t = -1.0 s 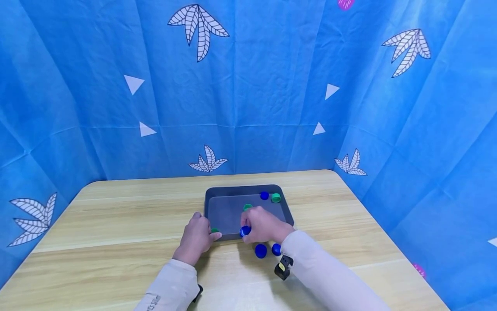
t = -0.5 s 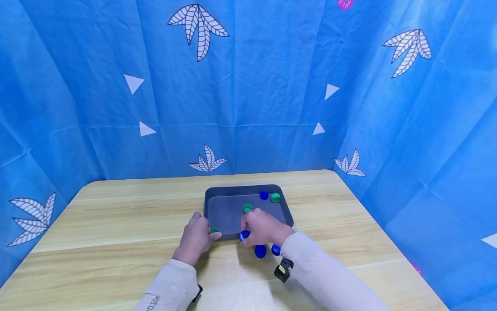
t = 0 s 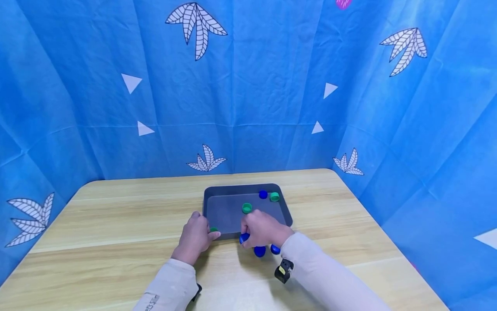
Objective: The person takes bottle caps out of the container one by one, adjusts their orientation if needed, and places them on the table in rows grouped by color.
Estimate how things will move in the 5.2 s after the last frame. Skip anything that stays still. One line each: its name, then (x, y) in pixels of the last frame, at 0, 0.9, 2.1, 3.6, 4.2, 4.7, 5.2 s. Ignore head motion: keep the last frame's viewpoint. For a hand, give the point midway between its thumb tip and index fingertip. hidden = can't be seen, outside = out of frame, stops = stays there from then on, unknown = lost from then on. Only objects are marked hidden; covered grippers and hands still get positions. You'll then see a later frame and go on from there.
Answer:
blue bottle cap: (244, 238) (244, 244) (243, 249) stops
blue bottle cap: (263, 194) (263, 194) (263, 194) (263, 194) (261, 196) (262, 201) (263, 207)
right hand: (239, 243) (239, 249) (240, 255) (238, 247) (257, 198) (256, 203) (256, 211)

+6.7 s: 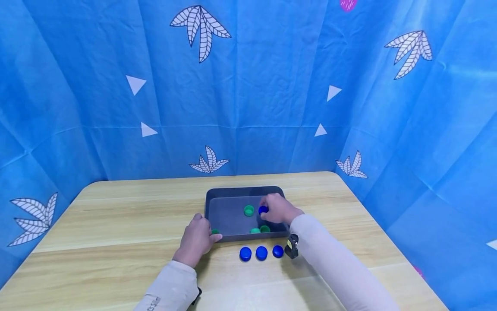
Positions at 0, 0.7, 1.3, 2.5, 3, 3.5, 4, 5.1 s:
blue bottle cap: (263, 209) (263, 212) (262, 214) (264, 219) (266, 222) (273, 224) (283, 226) (301, 237)
right hand: (257, 212) (256, 214) (256, 217) (258, 223) (260, 225) (269, 227) (278, 229) (297, 241)

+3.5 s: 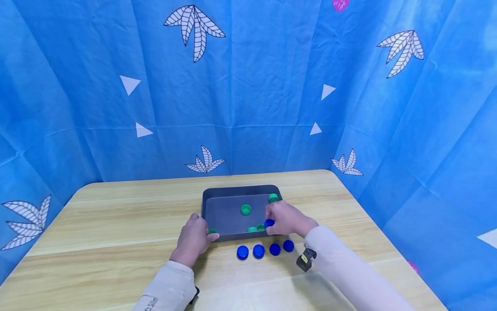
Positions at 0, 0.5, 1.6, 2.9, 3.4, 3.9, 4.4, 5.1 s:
blue bottle cap: (269, 224) (279, 225) (297, 236) (300, 241) (301, 245) (301, 244) (301, 244) hidden
right hand: (265, 227) (274, 228) (293, 240) (298, 245) (295, 239) (276, 215) (272, 225) (283, 233)

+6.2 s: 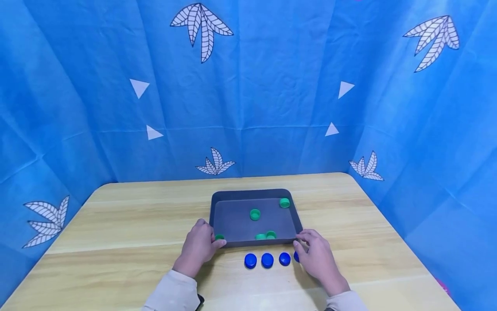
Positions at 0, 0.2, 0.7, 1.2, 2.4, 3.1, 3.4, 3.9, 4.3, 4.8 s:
green bottle cap: (219, 238) (219, 238) (219, 238) hidden (238, 224) (245, 244) (245, 243) (247, 253) (246, 261) (249, 268)
left hand: (215, 245) (215, 242) (222, 237) (220, 236) (237, 230) (246, 248) (248, 246) (249, 256) (249, 264) (250, 272)

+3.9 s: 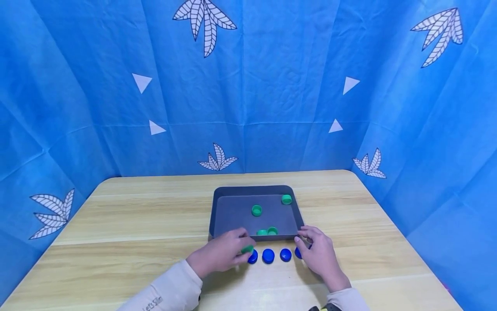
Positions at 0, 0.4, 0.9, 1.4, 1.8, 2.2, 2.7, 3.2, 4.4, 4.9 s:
green bottle cap: (248, 250) (247, 257) (250, 264) (252, 269) (252, 273) stops
left hand: (250, 252) (250, 260) (250, 268) (252, 274) (252, 279) (251, 281) (250, 282) (250, 282) (252, 217) (251, 222)

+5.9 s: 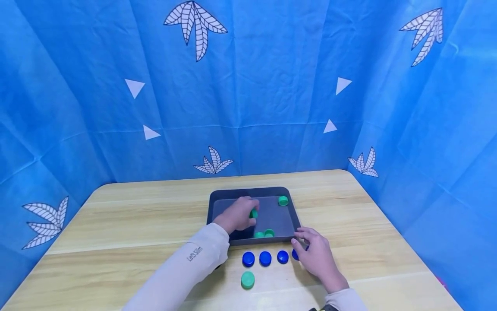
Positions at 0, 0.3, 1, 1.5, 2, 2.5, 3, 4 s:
green bottle cap: (254, 213) (252, 214) (251, 215) (253, 220) (258, 230) (261, 243) (265, 257) (267, 272)
left hand: (253, 217) (251, 218) (249, 220) (250, 226) (257, 235) (262, 249) (264, 262) (264, 275)

